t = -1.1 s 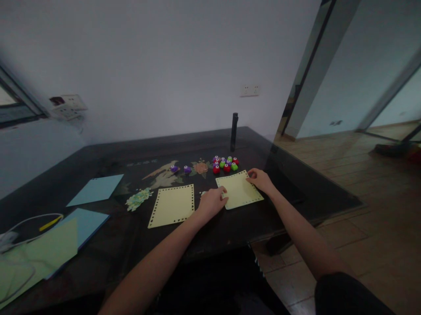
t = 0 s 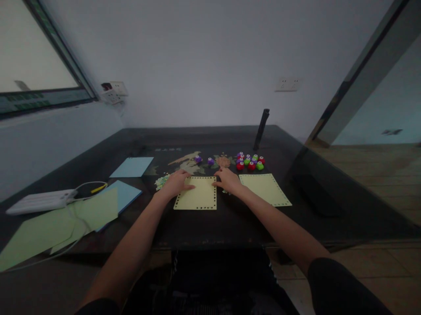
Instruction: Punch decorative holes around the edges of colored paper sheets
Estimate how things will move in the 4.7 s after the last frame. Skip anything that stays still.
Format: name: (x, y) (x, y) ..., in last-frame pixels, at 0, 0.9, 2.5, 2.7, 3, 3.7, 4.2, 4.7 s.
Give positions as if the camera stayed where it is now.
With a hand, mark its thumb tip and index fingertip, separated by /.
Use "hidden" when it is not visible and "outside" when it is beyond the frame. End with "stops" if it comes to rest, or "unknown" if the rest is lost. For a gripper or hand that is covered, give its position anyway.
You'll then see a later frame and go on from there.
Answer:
yellow paper sheet with punched edges: (197, 192) (204, 177) (242, 150) (239, 152) (237, 153) (239, 155) (238, 155) (235, 157)
small purple craft punch: (210, 162) hidden (211, 161) (210, 163) (207, 166) (222, 178) stops
left hand: (194, 187)/(192, 177) (192, 169)/(192, 165) (215, 163)/(210, 159) (211, 162)/(211, 159) (216, 169)/(217, 164) (226, 181)/(223, 177) stops
right hand: (213, 184)/(214, 177) (220, 164)/(225, 165) (239, 168)/(239, 163) (237, 169)/(237, 166) (235, 168)/(235, 167) (235, 172)/(234, 170) (234, 174)/(233, 172) (233, 176)/(231, 172)

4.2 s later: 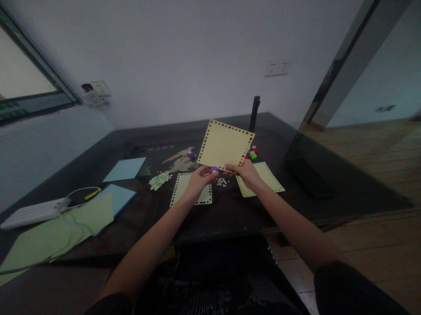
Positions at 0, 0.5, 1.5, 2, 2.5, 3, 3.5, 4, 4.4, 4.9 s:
right hand: (225, 166)/(225, 163) (224, 168)/(223, 163) (222, 170)/(222, 165) (222, 170)/(222, 165) (222, 170)/(222, 165) (222, 170)/(222, 165) (228, 168)/(228, 158) (228, 168)/(229, 156) (230, 164)/(231, 152) (234, 160)/(234, 152)

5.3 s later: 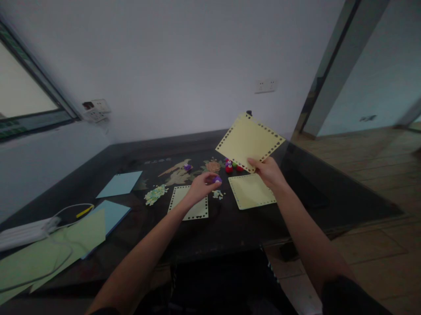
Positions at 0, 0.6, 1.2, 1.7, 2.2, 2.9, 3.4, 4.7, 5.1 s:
yellow paper sheet with punched edges: (250, 143) (265, 154) (248, 166) (246, 177) (253, 188) stops
pale green paper sheet with punched edges: (188, 202) (188, 202) (188, 202) (188, 202) (188, 202) (188, 202) (188, 204) (166, 162) (164, 160)
small purple craft punch: (217, 180) (222, 163) stops
left hand: (220, 184)/(219, 178) (223, 163)/(221, 164) (221, 166)/(224, 168) (228, 183)/(227, 175) (237, 195)/(239, 195) (215, 184)/(218, 184) (184, 196)/(182, 186) (172, 175)/(173, 171) (176, 175)/(175, 171)
right hand: (247, 160)/(248, 156) (264, 168)/(265, 164) (255, 176)/(253, 173) (261, 172)/(260, 169) (265, 179)/(263, 175) (255, 176)/(255, 175) (202, 192)/(201, 183) unknown

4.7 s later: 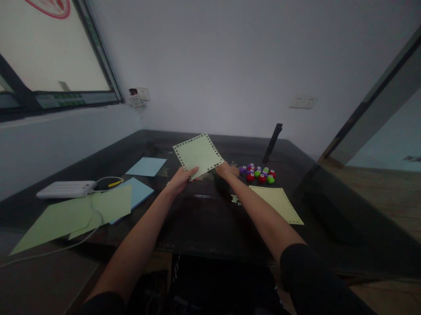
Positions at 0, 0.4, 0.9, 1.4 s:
pale green paper sheet with punched edges: (198, 156) (198, 154) (224, 159) (225, 160)
left hand: (199, 169)/(199, 166) (203, 170)/(202, 166) (231, 178)/(231, 175) (231, 182)/(228, 176)

